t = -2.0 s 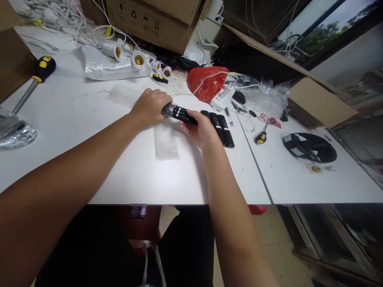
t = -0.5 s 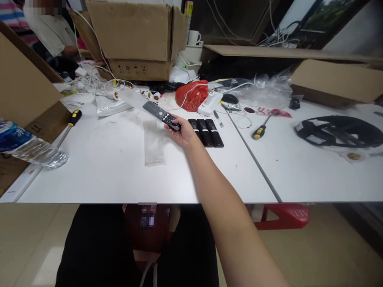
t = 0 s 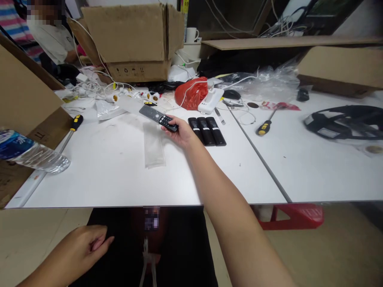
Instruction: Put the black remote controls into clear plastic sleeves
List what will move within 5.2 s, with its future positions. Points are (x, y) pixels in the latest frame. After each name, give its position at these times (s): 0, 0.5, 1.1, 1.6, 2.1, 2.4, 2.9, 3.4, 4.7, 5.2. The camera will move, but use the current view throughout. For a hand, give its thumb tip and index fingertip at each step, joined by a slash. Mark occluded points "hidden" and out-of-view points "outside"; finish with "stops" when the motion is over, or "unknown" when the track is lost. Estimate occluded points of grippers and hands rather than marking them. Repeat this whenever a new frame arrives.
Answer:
black remote control: (159, 118) (156, 119) (156, 122) (158, 121) (156, 121) (154, 119) (153, 121) (154, 121) (147, 116) (142, 119)
clear plastic sleeve: (136, 107) (131, 109) (135, 114) (136, 114) (139, 116) (142, 115) (143, 117) (144, 118) (142, 117) (144, 119)
left hand: (110, 234)/(91, 249) (138, 106)/(143, 115) (139, 109)/(138, 114) (143, 108)/(140, 113) (139, 106)/(140, 113) (134, 104)/(141, 112) (136, 104)/(143, 113) (136, 105)/(143, 112) (127, 107)/(137, 108) (124, 113)/(136, 112)
right hand: (169, 124)/(165, 115) (167, 124)/(165, 118) (167, 121)/(168, 121) (167, 119)/(170, 120) (164, 116)/(167, 120) (167, 111)/(168, 120) (166, 111)/(168, 120) (167, 110)/(170, 121) (163, 115)/(167, 116) (151, 121)/(158, 121)

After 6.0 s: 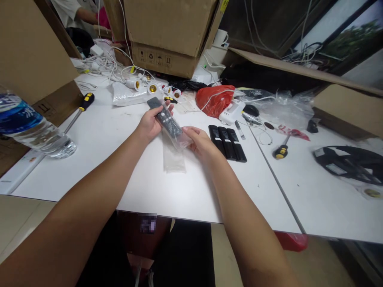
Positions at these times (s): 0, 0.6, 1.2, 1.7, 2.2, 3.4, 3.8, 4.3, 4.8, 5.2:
black remote control: (165, 118) (164, 124) (161, 125) (165, 125) (162, 122) (125, 108) (114, 128) (111, 127) (103, 126) (103, 126)
clear plastic sleeve: (169, 124) (166, 128) (163, 129) (167, 129) (167, 129) (119, 121) (109, 135) (106, 135) (97, 134) (97, 134)
left hand: (163, 107)/(164, 100) (144, 102)/(154, 97) (140, 105)/(150, 101) (156, 102)/(159, 99) (157, 104)/(160, 100) (137, 116)/(126, 104) (138, 124)/(121, 120) (133, 120)/(110, 122) (164, 112)/(160, 117) (163, 110)/(155, 117)
right hand: (183, 129)/(182, 131) (170, 145)/(179, 148) (165, 144)/(174, 149) (171, 141)/(177, 144) (177, 141)/(180, 146) (197, 117)/(190, 126) (199, 115)/(191, 126) (200, 116)/(191, 127) (203, 124)/(202, 125) (209, 138)/(212, 131)

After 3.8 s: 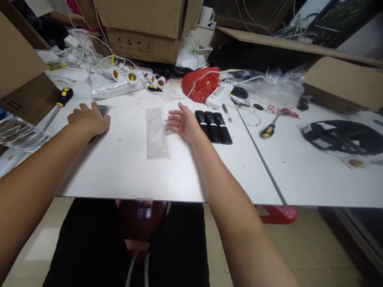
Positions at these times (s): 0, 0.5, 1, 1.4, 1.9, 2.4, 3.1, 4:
black remote control: (96, 121) (91, 121) (82, 120) stops
clear plastic sleeve: (91, 129) (87, 129) (77, 129) stops
black remote control: (203, 127) (203, 127) (203, 127) (203, 127) (203, 126) (199, 121) (162, 126) (160, 134)
left hand: (120, 115)/(103, 113) (113, 111)/(89, 115) (142, 98)/(139, 105) (145, 98)/(135, 106) (152, 93)/(140, 100) (152, 107)/(143, 109) (152, 109)/(145, 109) (154, 108)/(146, 107)
right hand: (178, 99)/(173, 112) (180, 100)/(173, 113) (185, 108)/(185, 110) (195, 123)/(198, 116) (198, 129)/(206, 121) (195, 132)/(203, 114) (160, 152)/(168, 141) (166, 152)/(165, 146)

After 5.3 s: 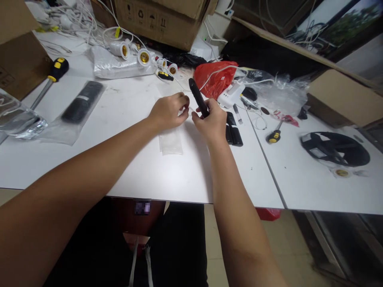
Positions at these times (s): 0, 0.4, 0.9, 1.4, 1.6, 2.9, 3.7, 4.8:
clear plastic sleeve: (168, 97) (168, 97) (169, 97) (173, 97) (173, 98) stops
left hand: (184, 111)/(187, 110) (183, 110)/(187, 109) (185, 111)/(187, 107) (124, 208)/(124, 212) (136, 209)/(136, 207) (139, 209)/(137, 202) (141, 210)/(138, 203) (191, 111)/(189, 102)

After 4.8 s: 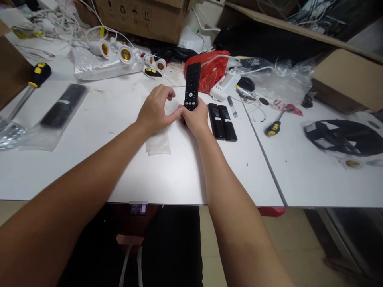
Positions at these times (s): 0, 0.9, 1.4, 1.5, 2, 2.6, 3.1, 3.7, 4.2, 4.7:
black remote control: (192, 90) (182, 90) (181, 118) (182, 119) (188, 122) (188, 122) (189, 122) (190, 121) (188, 119) (187, 117)
clear plastic sleeve: (160, 96) (156, 94) (141, 86) (142, 86) (144, 88) (145, 89) (146, 88) (147, 89) (148, 88) (151, 86)
left hand: (178, 107)/(174, 98) (166, 106)/(168, 105) (161, 101)/(164, 98) (161, 100)/(164, 98) (162, 102)/(166, 99) (163, 102)/(168, 99) (166, 104)/(172, 103) stops
right hand: (180, 106)/(186, 104) (169, 104)/(178, 102) (176, 116)/(176, 121) (177, 117)/(176, 121) (181, 119)/(175, 103) (181, 119)/(176, 103) (181, 118)/(177, 103) (182, 117)/(180, 105) (180, 114)/(184, 106) (177, 112)/(183, 105)

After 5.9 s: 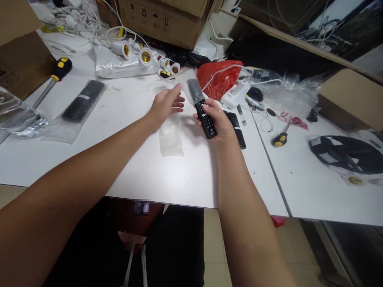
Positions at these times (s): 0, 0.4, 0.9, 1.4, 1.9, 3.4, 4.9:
black remote control: (202, 109) (192, 117) (198, 116) (196, 116) (195, 113) (193, 104) (185, 98)
clear plastic sleeve: (188, 77) (168, 94) (171, 93) (169, 86) (169, 92) (171, 91) (174, 93)
left hand: (184, 82)/(180, 96) (185, 95)/(181, 90) (187, 97)/(182, 87) (187, 95)/(182, 92) (183, 93)/(178, 92) (177, 82)/(174, 89) (177, 81)/(171, 89)
right hand: (200, 106)/(205, 105) (190, 115)/(194, 109) (201, 117)/(193, 108) (196, 116)/(193, 109) (203, 117)/(196, 109) (205, 105)/(201, 106) (212, 88)/(202, 100)

